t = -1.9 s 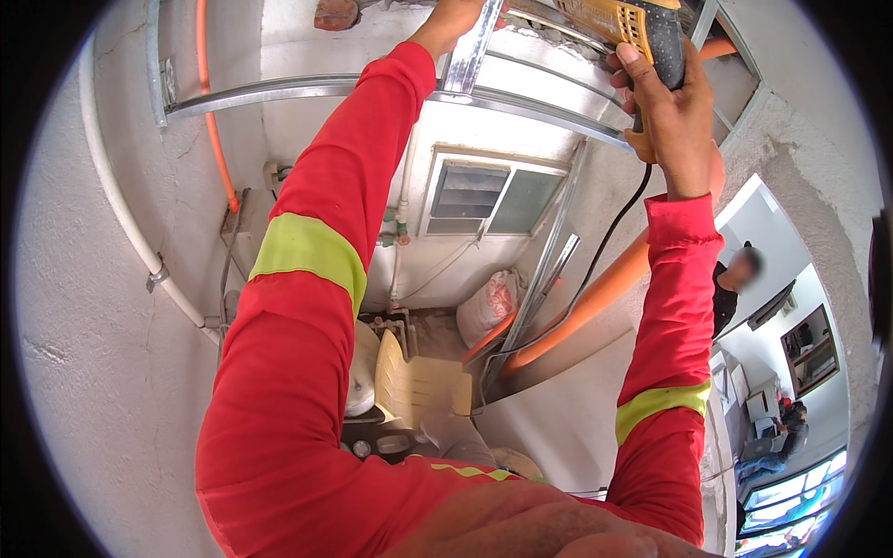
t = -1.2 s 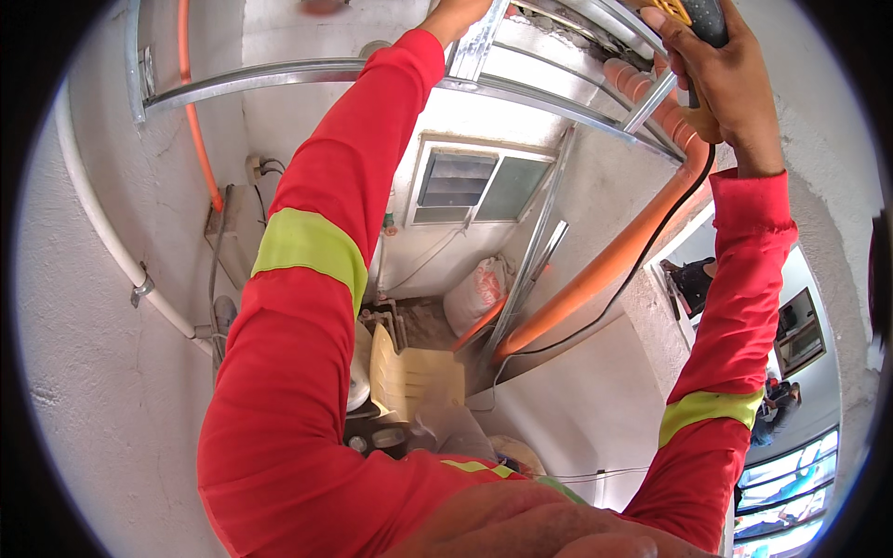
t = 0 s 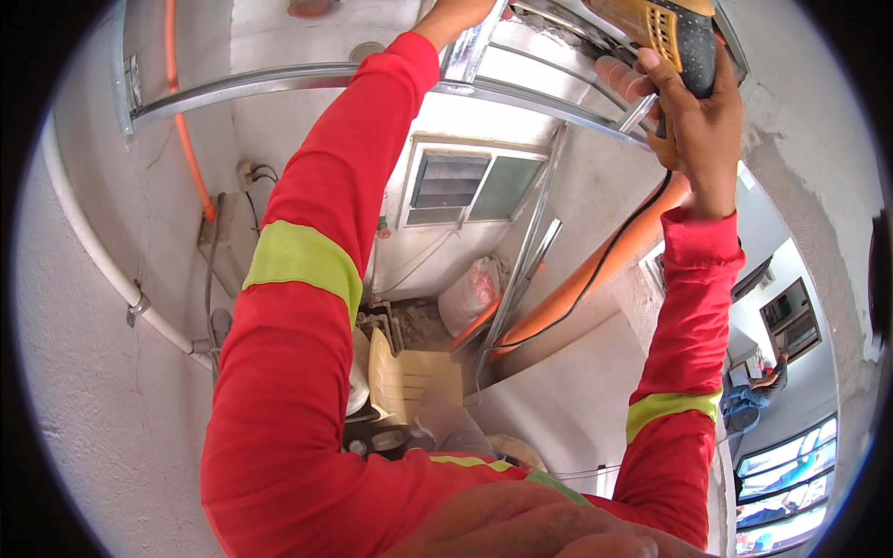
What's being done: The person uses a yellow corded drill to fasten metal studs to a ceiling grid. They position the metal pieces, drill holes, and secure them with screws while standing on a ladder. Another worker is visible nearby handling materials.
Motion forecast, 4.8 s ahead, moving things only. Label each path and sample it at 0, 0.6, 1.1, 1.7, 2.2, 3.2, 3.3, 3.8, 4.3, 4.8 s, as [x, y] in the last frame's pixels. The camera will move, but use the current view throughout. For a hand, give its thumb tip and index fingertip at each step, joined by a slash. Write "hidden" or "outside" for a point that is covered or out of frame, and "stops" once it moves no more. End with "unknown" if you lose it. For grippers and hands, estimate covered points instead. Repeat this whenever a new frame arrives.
yellow corded drill: [667, 33] [598, 209] [598, 230] [595, 239] [588, 247] [558, 270] [557, 273] [557, 276] [556, 275] [530, 280]
left hand: outside outside outside outside outside [562, 243]/[543, 235] [568, 250]/[552, 244] [559, 251]/[549, 243] [559, 256]/[544, 244] [503, 225]/[538, 239]
right hand: [646, 56]/[668, 41] [623, 252]/[586, 226] [619, 272]/[582, 244] [609, 279]/[580, 256] [610, 288]/[572, 266] [581, 299]/[546, 280] [577, 302]/[541, 283] [576, 306]/[536, 285] [575, 306]/[533, 283] [511, 328]/[544, 294]

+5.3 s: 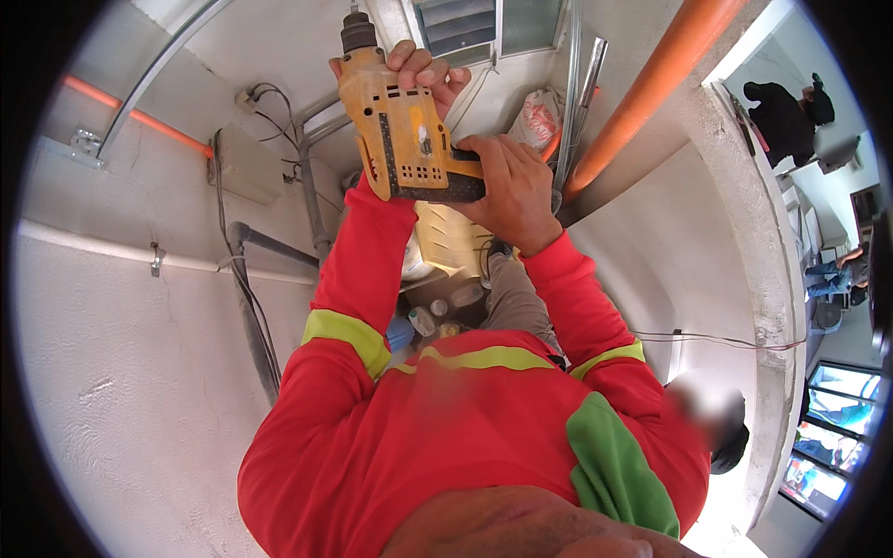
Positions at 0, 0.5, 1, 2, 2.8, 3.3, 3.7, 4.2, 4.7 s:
yellow corded drill: [399, 139] [404, 134] [473, 123] [488, 123] [478, 115] [489, 121] [489, 118] [489, 118] [460, 169]
left hand: [321, 71]/[384, 66] [322, 64]/[402, 75] [427, 51]/[481, 73] [471, 79]/[469, 74] [475, 94]/[444, 82] [486, 103]/[454, 87] [486, 102]/[459, 88] [484, 99]/[458, 84] [427, 135]/[418, 125]
right hand: [435, 195]/[465, 147] [442, 195]/[461, 146] [450, 197]/[462, 155] [494, 182]/[466, 143] [481, 151]/[496, 136] [506, 160]/[478, 147] [508, 160]/[484, 151] [513, 157]/[485, 148] [463, 204]/[456, 192]

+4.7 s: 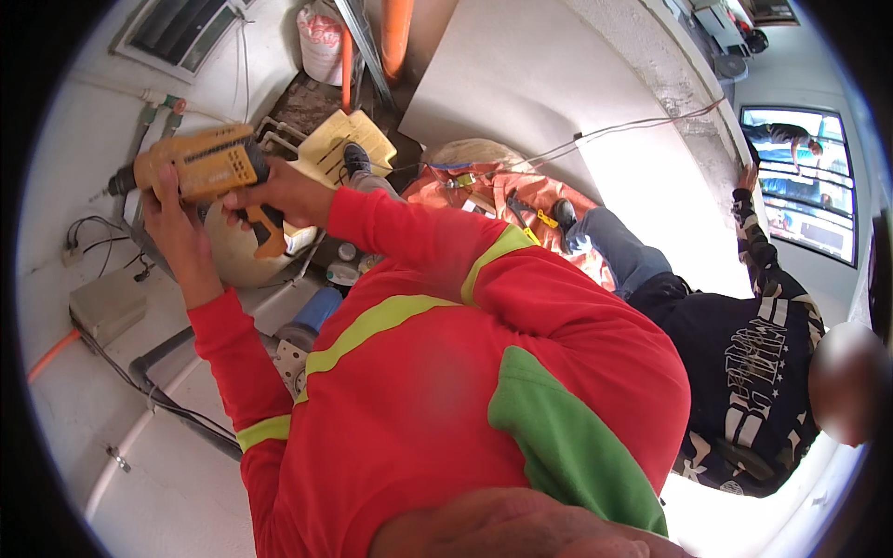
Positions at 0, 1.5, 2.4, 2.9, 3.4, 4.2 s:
yellow corded drill: [212, 165] [241, 200] [240, 202] [240, 202] [241, 202] [249, 191]
left hand: [162, 168]/[159, 160] [199, 198]/[194, 194] [199, 200]/[196, 197] [200, 200]/[197, 198] [200, 199]/[198, 194] [213, 184]/[210, 183]
right hand: [229, 199]/[221, 190] [258, 224]/[248, 222] [257, 224]/[249, 224] [258, 224]/[250, 221] [260, 223]/[251, 219] [268, 201]/[266, 199]

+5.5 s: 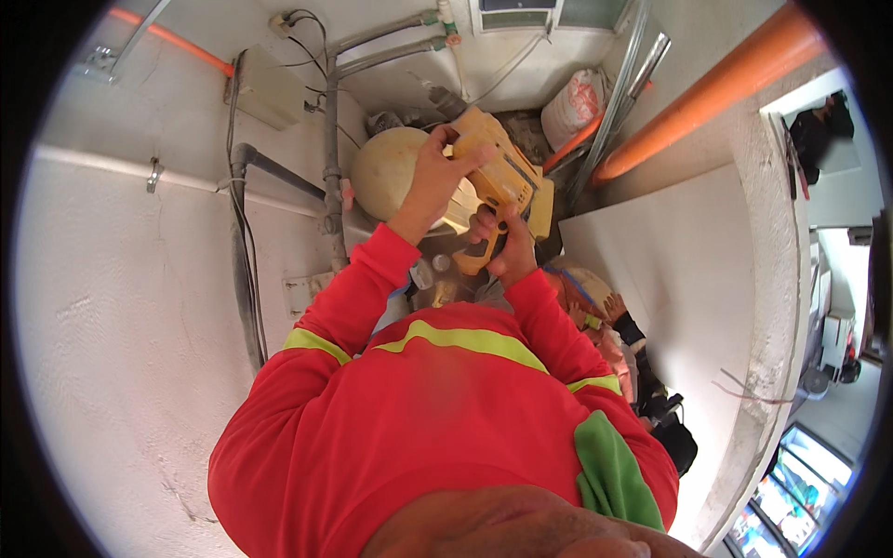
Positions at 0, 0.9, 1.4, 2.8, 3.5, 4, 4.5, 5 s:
yellow corded drill: [494, 165] [495, 160] [469, 176] [475, 180] [490, 184] [490, 182] [480, 178] [480, 180]
left hand: [488, 149]/[472, 137] [486, 145]/[469, 131] [438, 141]/[439, 125] [391, 248]/[392, 230] [377, 276]/[375, 272] stops
right hand: [512, 207]/[483, 196] [514, 203]/[484, 192] [484, 215]/[454, 195] [484, 222]/[457, 194] [503, 226]/[470, 197] [503, 226]/[469, 195] [495, 224]/[459, 194] [495, 223]/[458, 194]

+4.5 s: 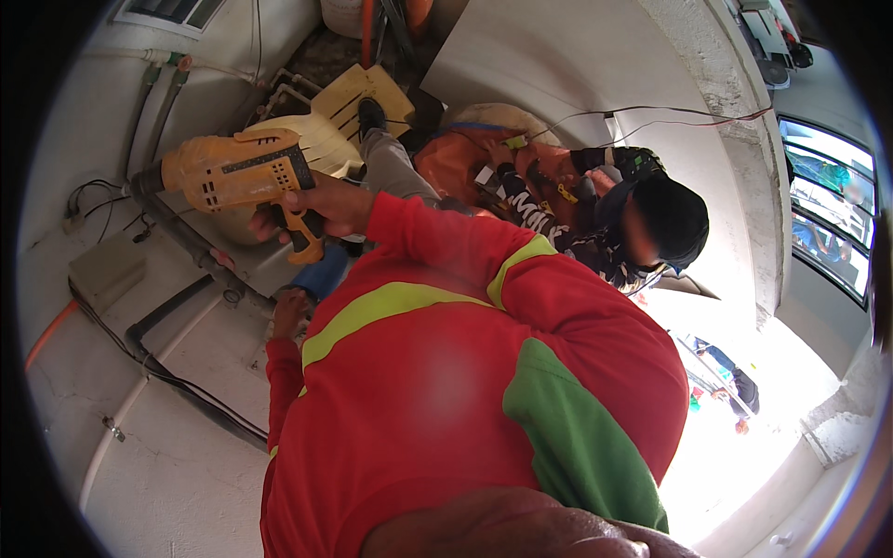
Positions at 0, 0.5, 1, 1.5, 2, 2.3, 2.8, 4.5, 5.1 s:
yellow corded drill: [246, 172] [247, 172] [240, 176] [241, 178] [232, 179] [224, 114] [134, 21] hidden hidden
left hand: [303, 292]/[301, 289] [304, 292]/[301, 289] [307, 294]/[304, 291] [307, 294]/[305, 291] [312, 291]/[311, 287] [229, 250]/[223, 243] unknown
right hand: [288, 195]/[253, 196] [288, 195]/[253, 196] [282, 200]/[248, 198] [281, 201]/[249, 201] [282, 204]/[255, 201] [279, 151]/[249, 150] [177, 92]/[185, 30] unknown

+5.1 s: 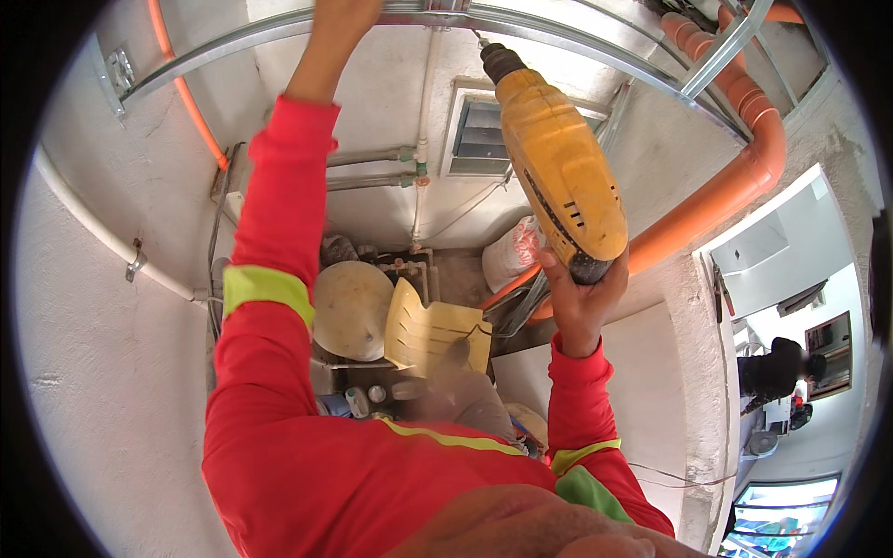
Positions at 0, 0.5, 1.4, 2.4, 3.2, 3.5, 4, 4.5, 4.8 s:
yellow corded drill: [561, 167] [574, 195] [537, 159] [513, 139] outside hidden hidden hidden hidden
left hand: outside outside/[358, 3] outside outside outside outside outside outside outside
right hand: [536, 254]/[595, 197] [547, 275]/[589, 235] [515, 237]/[564, 190] [498, 213]/[559, 158] outside outside unknown

